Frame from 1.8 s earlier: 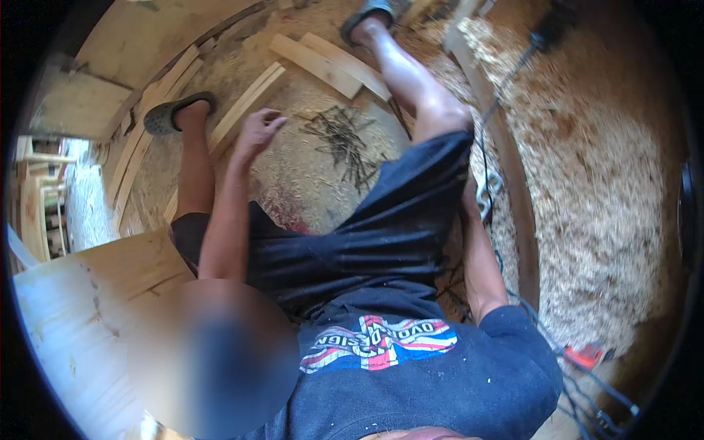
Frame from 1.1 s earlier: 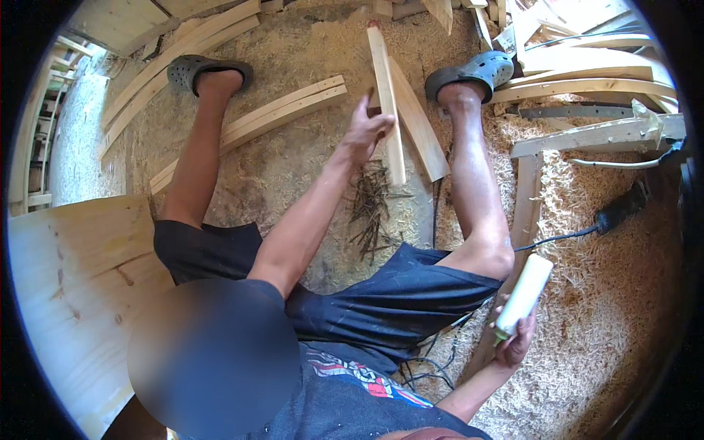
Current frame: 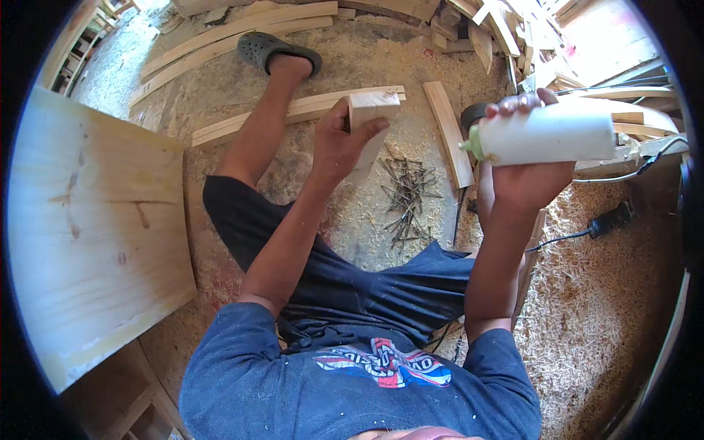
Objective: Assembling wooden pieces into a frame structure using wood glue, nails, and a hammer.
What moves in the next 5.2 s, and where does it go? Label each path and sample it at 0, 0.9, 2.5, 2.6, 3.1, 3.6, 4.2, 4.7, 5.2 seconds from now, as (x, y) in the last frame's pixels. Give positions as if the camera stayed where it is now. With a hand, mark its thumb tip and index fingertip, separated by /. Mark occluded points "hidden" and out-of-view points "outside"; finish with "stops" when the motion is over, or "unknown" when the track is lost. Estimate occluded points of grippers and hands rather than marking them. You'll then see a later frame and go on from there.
white glue bottle with green nozzle: (541, 135) (491, 82) (462, 123) stops
short wooden plank: (370, 130) (396, 121) (380, 115) (402, 110) (485, 168) (460, 178) (439, 201) (463, 181) (436, 136)
long curved wooden plank: (297, 106) (297, 106) (297, 106) (297, 106) (300, 105) (326, 85) (399, 42) (358, 28) (212, 14)
left hand: (386, 125)/(378, 107) (412, 133)/(406, 112) (388, 108)/(384, 93) (423, 96)/(417, 77) (365, 98)/(347, 91) (391, 77)/(382, 66) (471, 26)/(465, 14) unknown
right hand: (574, 132)/(538, 91) (519, 71)/(486, 51) unknown

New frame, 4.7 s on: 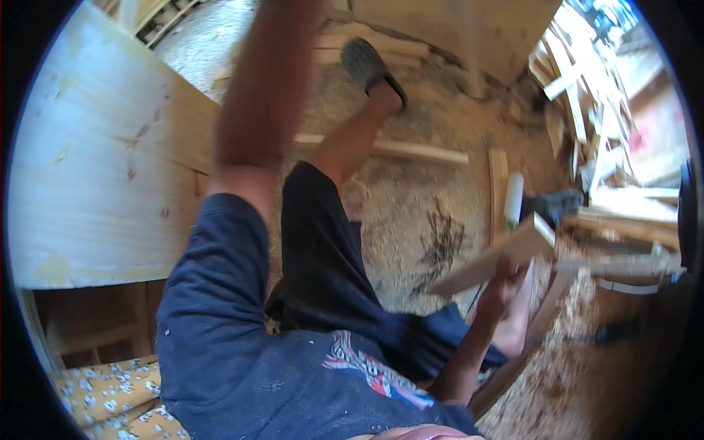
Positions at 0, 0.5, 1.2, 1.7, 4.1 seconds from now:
short wooden plank: (495, 257) (482, 209) (456, 153) (440, 148) (440, 158)
long curved wooden plank: (436, 85) (318, 47) (364, 69) (347, 80) hidden
right hand: (503, 260)/(520, 248) (480, 218)/(507, 198) (456, 155)/(474, 135) (440, 145)/(456, 124) (444, 215)/(449, 216)

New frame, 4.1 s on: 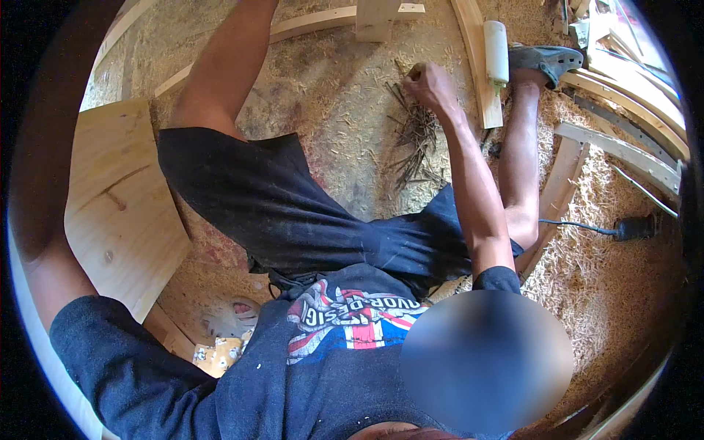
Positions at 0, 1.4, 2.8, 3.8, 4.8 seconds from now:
short wooden plank: (375, 15) outside outside outside outside
long curved wooden plank: hidden outside (113, 2) hidden hidden

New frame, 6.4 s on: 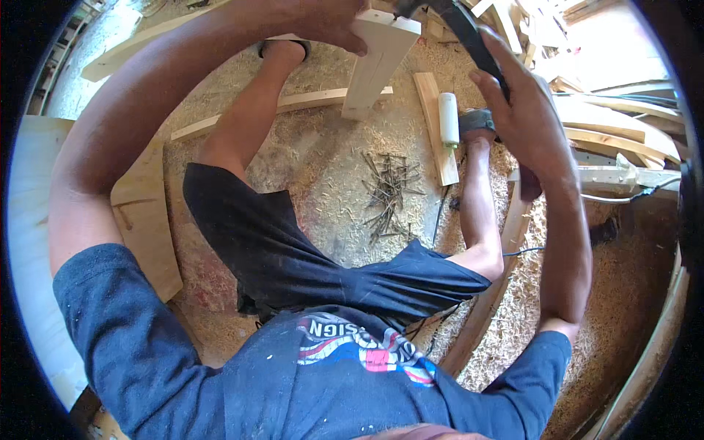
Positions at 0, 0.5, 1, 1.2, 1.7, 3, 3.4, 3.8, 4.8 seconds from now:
short wooden plank: (374, 74) (368, 77) (374, 76) (376, 78) (372, 68) (381, 93) (378, 95) (381, 88) (380, 88)
long curved wooden plank: (181, 26) (183, 26) (183, 22) (189, 19) (210, 14) hidden hidden hidden (161, 36)
claw hammer with red and black handle: (492, 71) (476, 39) (613, 100) (487, 74) (486, 148) (350, 231) stops
metal nail: (396, 18) (391, 22) (397, 23) (391, 17) (377, 5) hidden hidden hidden hidden
metal nail: hidden hidden hidden hidden hidden hidden (397, 154) (414, 138) (418, 173)
left hand: (342, 49)/(315, 23) (352, 51)/(331, 24) (365, 54)/(347, 30) (355, 52)/(341, 26) (348, 39)/(336, 14) (382, 45)/(372, 33) (374, 52)/(366, 38) (377, 47)/(370, 31) (374, 53)/(362, 31)
right hand: (503, 62)/(502, 41) (504, 64)/(503, 43) (626, 73)/(606, 69) (498, 93)/(496, 56) (482, 146)/(491, 122) (396, 167)/(396, 163) (396, 157)/(399, 156) (416, 144)/(413, 128) (423, 168)/(425, 165)

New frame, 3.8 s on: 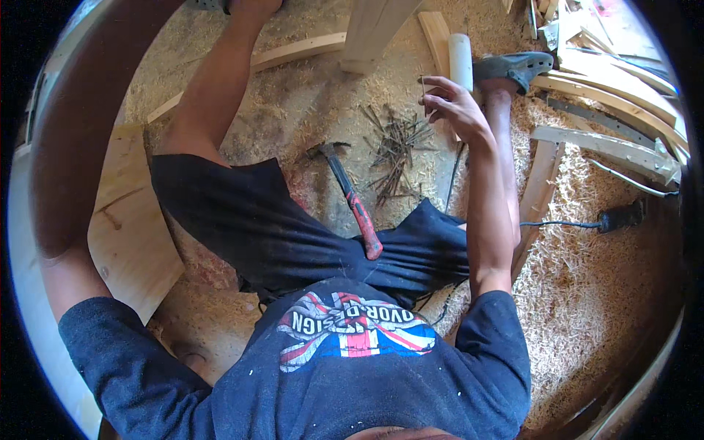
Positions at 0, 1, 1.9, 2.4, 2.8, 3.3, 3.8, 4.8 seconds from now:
short wooden plank: (374, 31) (374, 32) (381, 29) (374, 29) (378, 27) (389, 21) (381, 20) (368, 30)
long curved wooden plank: hidden (81, 45) outside outside outside outside outside outside
claw hammer with red and black handle: (352, 198) (352, 198) (352, 198) (352, 198) (352, 198) (352, 198) (493, 129) hidden
metal nail: (424, 90) (429, 129) outside outside outside outside outside outside
left hand: outside outside (353, 1)/outside outside outside outside outside outside
right hand: (425, 97)/(422, 78) (435, 123)/(437, 120) unknown

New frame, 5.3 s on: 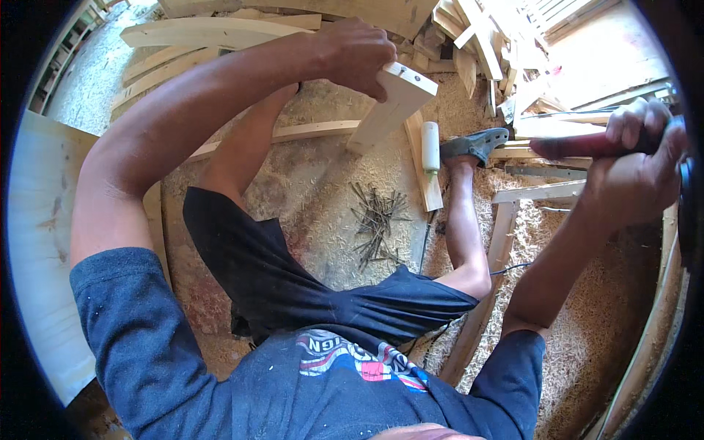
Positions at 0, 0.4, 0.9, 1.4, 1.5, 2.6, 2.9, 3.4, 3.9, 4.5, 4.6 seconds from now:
white glue bottle with green nozzle: (430, 147) (430, 147) (430, 147) (430, 147) (430, 147) (439, 150) (439, 169) (439, 169) (426, 167) (452, 166) (461, 166)
short wooden plank: (385, 118) (397, 117) (386, 128) (373, 114) (372, 107) (367, 127) (369, 134) stops
short wooden plank: (420, 159) (420, 159) (420, 159) (420, 159) (420, 159) (420, 159) (421, 121) (443, 122) (329, 178) (306, 181) (309, 175)
long curved wooden plank: (253, 32) (269, 24) (252, 50) (214, 59) (224, 53) (287, 83) (247, 88) (255, 90) stops
claw hammer with red and black handle: (627, 141) (631, 146) (473, 128) (373, 258) (346, 261) (338, 271) stops
metal nail: (417, 78) (431, 79) (406, 57) (382, 39) (378, 34) hidden hidden hidden hidden hidden hidden
metal nail: (401, 70) (416, 72) (391, 53) (367, 38) (364, 33) hidden hidden hidden hidden hidden hidden
left hand: (372, 97)/(364, 71) (379, 95)/(371, 70) (376, 105)/(368, 80) (361, 74)/(345, 53) (359, 69)/(347, 50) (333, 77)/(327, 49) (311, 92)/(313, 62) (340, 119)/(335, 107) (310, 114)/(308, 116) (253, 104)/(253, 104) (244, 100)/(244, 101)
right hand: (575, 109)/(572, 119) (583, 111)/(584, 105) (480, 138)/(476, 103) (360, 249)/(364, 237) (335, 257)/(340, 243) (424, 185)/(439, 165) (402, 151)/(412, 129) (417, 125)/(428, 103) (417, 176)/(427, 164) (449, 169)/(451, 160) (458, 165)/(455, 156)

